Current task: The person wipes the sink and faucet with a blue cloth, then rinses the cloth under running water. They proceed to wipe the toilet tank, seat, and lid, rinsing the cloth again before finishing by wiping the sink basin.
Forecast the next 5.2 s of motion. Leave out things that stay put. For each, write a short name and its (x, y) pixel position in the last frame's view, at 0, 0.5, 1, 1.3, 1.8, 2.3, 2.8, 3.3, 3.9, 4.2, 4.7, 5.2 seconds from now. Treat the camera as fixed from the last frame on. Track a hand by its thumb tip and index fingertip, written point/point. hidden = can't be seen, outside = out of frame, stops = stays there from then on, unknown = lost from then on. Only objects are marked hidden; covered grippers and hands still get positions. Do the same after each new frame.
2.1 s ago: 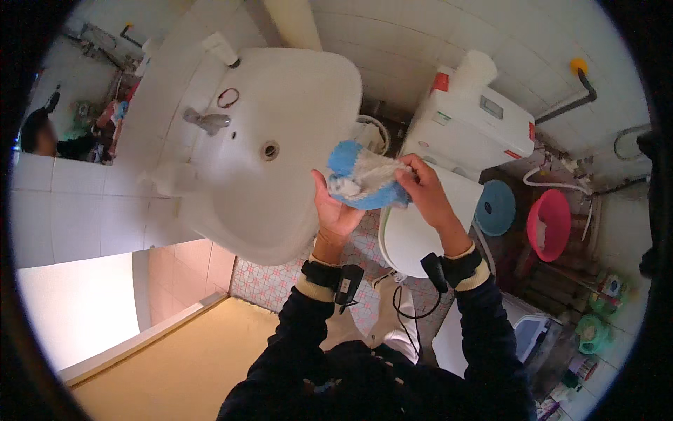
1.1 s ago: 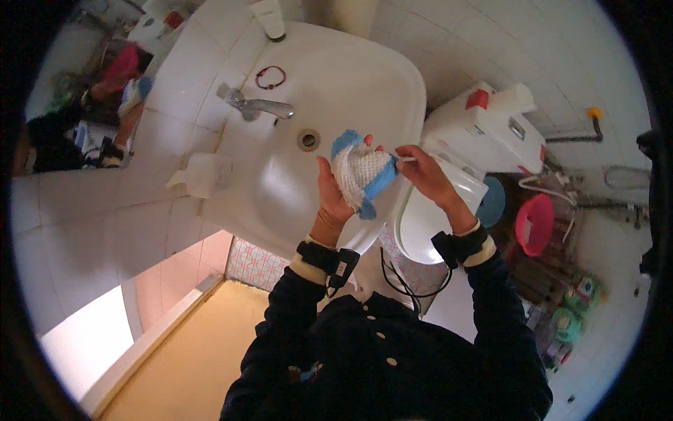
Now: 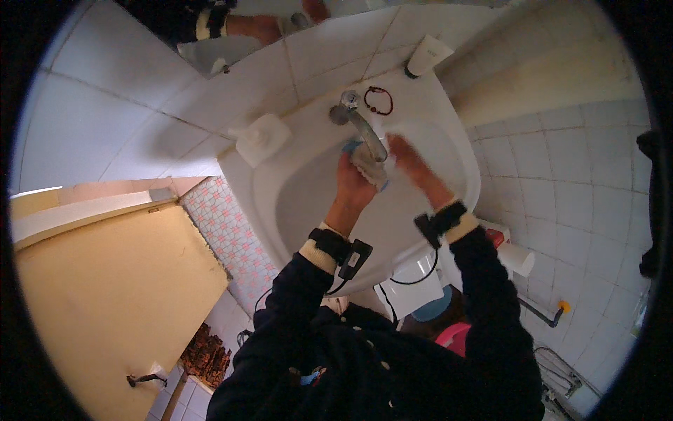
blue and white knitted cloth: (367, 165) (362, 166) (359, 161) (366, 185) (372, 172) (373, 184) (373, 182) (357, 167) (373, 176) (362, 174) (365, 183) (353, 189)
left hand: (352, 147)/(369, 144) (356, 154)/(365, 150) (355, 157)/(370, 156) (356, 163)/(367, 163) (351, 162)/(360, 163) (372, 166)/(379, 164) (365, 166)/(372, 164) (358, 159)/(367, 157) (360, 160)/(371, 159) (345, 158)/(367, 157) (333, 174)/(342, 174) (306, 184)/(305, 171)
right hand: (382, 138)/(379, 130) (367, 174)/(369, 166) (361, 173)/(362, 166) (361, 167)/(357, 165) (388, 153)/(375, 154) (375, 165)/(372, 155) (370, 168)/(370, 153) (365, 164)/(364, 151) (384, 151)/(371, 150) (374, 161)/(365, 157) (366, 170)/(364, 163) (355, 165)/(349, 178)

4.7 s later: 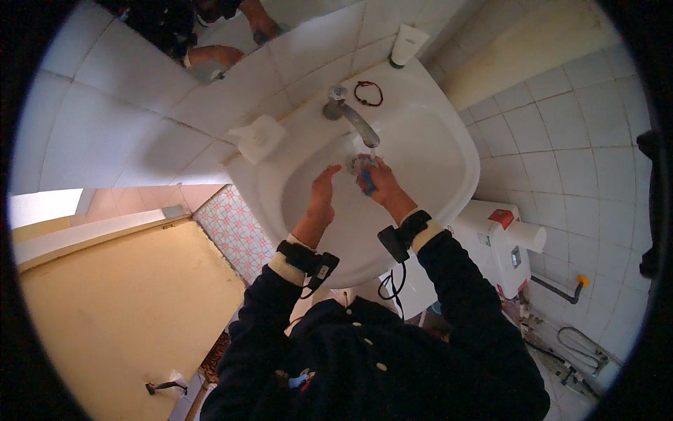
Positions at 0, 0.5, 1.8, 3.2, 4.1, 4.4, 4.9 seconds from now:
blue and white knitted cloth: (365, 174) (353, 180) (318, 166) (292, 112) (295, 110) (301, 108) (334, 168)
white soap pump bottle: (259, 138) (259, 138) (264, 150) (275, 133) (271, 135) (273, 131) (279, 133)
left hand: (331, 166)/(341, 166) (305, 176)/(304, 166) (261, 135)/(237, 126) (266, 118)/(263, 110) (268, 121)/(253, 120) (266, 120)/(252, 119) (301, 164)/(304, 153)
right hand: (364, 161)/(362, 155) (352, 157)/(348, 170) (316, 146)/(312, 146) (299, 86)/(282, 93) (297, 92)/(282, 97) (308, 88)/(288, 91) (346, 147)/(329, 143)

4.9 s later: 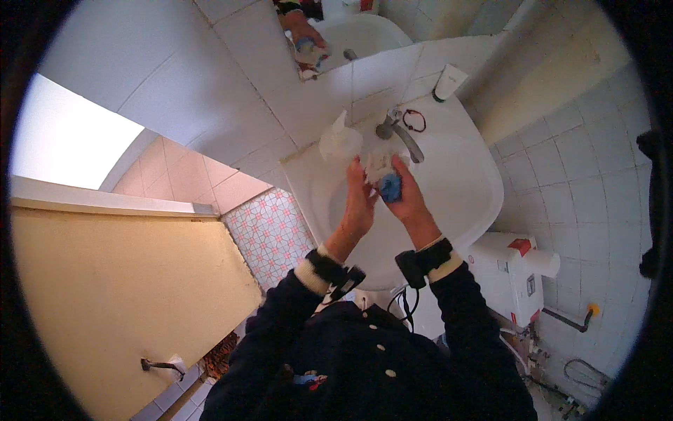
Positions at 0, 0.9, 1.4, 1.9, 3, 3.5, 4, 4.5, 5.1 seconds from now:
blue and white knitted cloth: (384, 177) (389, 189) (352, 185) (366, 193) (411, 202) (391, 204) (406, 208) (400, 206) (392, 204)
left hand: (356, 169)/(358, 161) (385, 185)/(395, 182) (338, 173)/(352, 171) (357, 175)/(369, 171) (403, 198)/(411, 189) (388, 190)/(397, 193) (406, 197)/(412, 202) (398, 200)/(407, 197) (394, 198)/(402, 198)
right hand: (397, 159)/(381, 155) (399, 176)/(389, 172) (349, 126)/(343, 122) (371, 122)/(354, 121) (418, 190)/(412, 186) (401, 195)/(399, 191) (413, 195)/(412, 189) (409, 198)/(402, 198) (401, 197)/(403, 192)

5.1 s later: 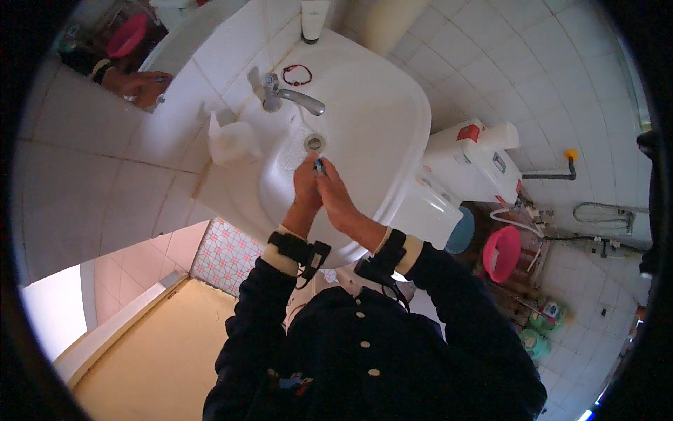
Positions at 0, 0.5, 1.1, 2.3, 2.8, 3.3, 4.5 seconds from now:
blue and white knitted cloth: (320, 167) (332, 172) (325, 166) (344, 179) (336, 167) (338, 164) (344, 177)
left hand: (319, 160)/(327, 155) (331, 162)/(336, 158) (320, 155)/(329, 164) (327, 158)/(333, 161) (321, 159)/(334, 163) (305, 157)/(315, 156) (335, 169)/(343, 166)
right hand: (325, 156)/(324, 149) (338, 143)/(331, 135) (330, 153)/(331, 155) (331, 160)/(340, 163) (339, 146)/(341, 155) (353, 146)/(351, 141) (334, 154)/(336, 155)

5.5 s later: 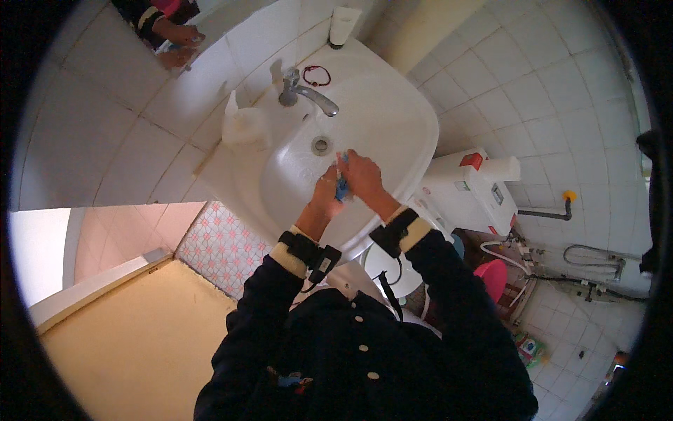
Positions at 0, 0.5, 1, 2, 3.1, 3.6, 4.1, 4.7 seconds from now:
blue and white knitted cloth: (342, 180) (345, 166) (338, 164) (343, 153) (328, 138) (324, 137) (318, 132) (338, 141)
left hand: (336, 162)/(346, 164) (339, 161)/(338, 161) (307, 152)/(318, 147) (323, 150)/(329, 154) (316, 126)/(327, 124) (321, 128)/(328, 127) stops
right hand: (334, 161)/(346, 162) (361, 158)/(363, 146) (351, 165)/(351, 162) (350, 134)/(351, 130) (328, 143)/(323, 133) (325, 142)/(320, 130) (325, 135)/(322, 130) (329, 113)/(327, 113)

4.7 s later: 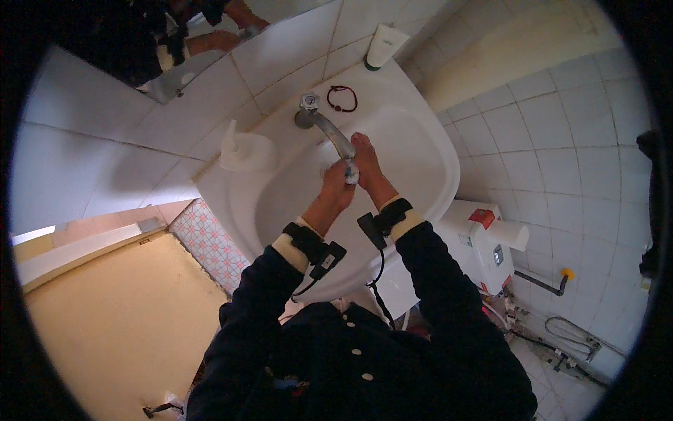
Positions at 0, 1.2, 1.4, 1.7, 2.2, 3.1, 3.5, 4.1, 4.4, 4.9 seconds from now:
blue and white knitted cloth: (351, 173) (347, 179) (344, 179) (351, 177) (340, 177) (341, 185) (342, 189) (345, 182) (353, 181) (347, 185)
right hand: (348, 141)/(347, 138) (344, 152)/(342, 148) (343, 158)/(345, 151) (342, 153)/(348, 139) (343, 157)/(343, 150) (339, 160)/(333, 162) (338, 158)/(333, 156) (345, 152)/(341, 150) (346, 148)/(344, 144) (339, 158)/(342, 150)

